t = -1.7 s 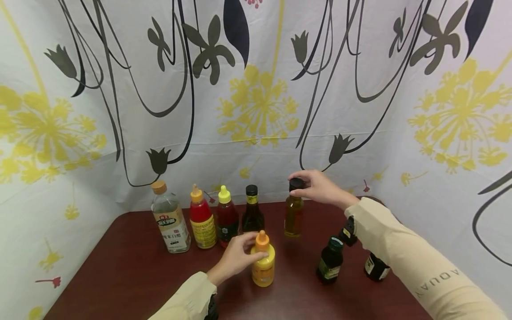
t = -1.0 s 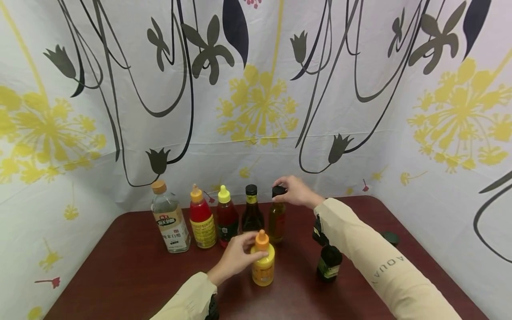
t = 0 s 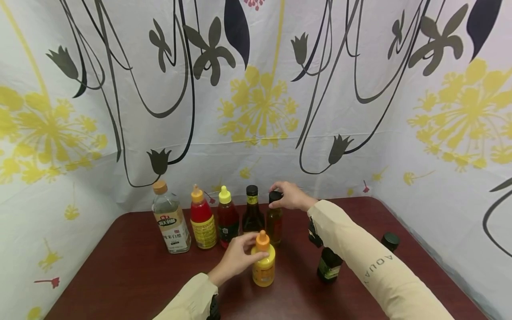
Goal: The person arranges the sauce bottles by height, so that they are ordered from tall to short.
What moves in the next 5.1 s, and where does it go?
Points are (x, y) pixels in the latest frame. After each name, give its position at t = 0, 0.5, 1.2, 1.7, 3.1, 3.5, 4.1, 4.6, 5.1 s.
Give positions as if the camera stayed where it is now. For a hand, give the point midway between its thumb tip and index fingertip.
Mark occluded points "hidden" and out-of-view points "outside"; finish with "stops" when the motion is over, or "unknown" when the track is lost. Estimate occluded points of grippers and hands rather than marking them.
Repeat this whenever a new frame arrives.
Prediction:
yellow squeeze bottle with orange cap: (264, 264) (264, 264) (264, 264) (264, 264) (264, 264) (265, 266) (269, 269) (286, 264) (292, 249)
right hand: (273, 199) (280, 191) (329, 195) (370, 207) (386, 238) stops

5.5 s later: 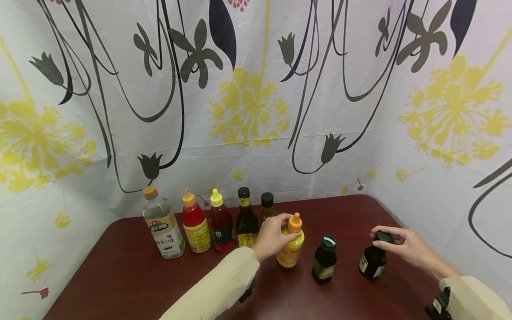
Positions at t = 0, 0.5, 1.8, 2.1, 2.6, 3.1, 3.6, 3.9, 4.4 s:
yellow squeeze bottle with orange cap: (291, 244) (292, 232) (290, 223) stops
left hand: (303, 226) (301, 216) (297, 206) (297, 206) (298, 203) (297, 204) (311, 219) (328, 233) (339, 242)

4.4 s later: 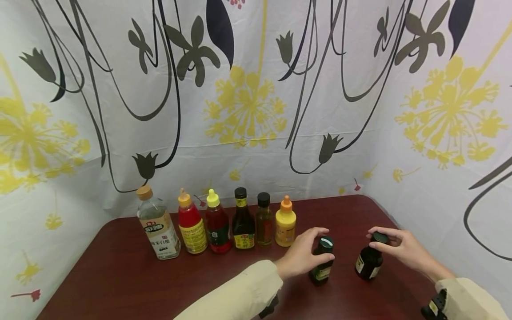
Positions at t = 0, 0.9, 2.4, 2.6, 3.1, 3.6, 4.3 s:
dark jar with shiny green lid and green label: (322, 261) (322, 261) (316, 250) (313, 243) (313, 229) (309, 226) (306, 224)
left hand: (337, 243) (336, 248) (330, 234) (327, 227) (325, 216) (320, 214) (316, 211)

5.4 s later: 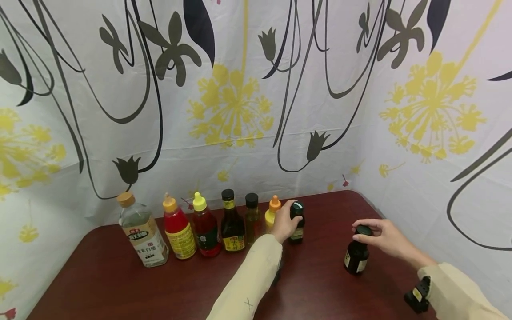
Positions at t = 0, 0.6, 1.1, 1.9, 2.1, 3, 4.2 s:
short dark bottle with cream and black label: (358, 252) (340, 234) (323, 227) (315, 224) stops
right hand: (358, 230) (338, 214) (323, 209) (313, 207) (314, 207) (314, 205) (328, 204)

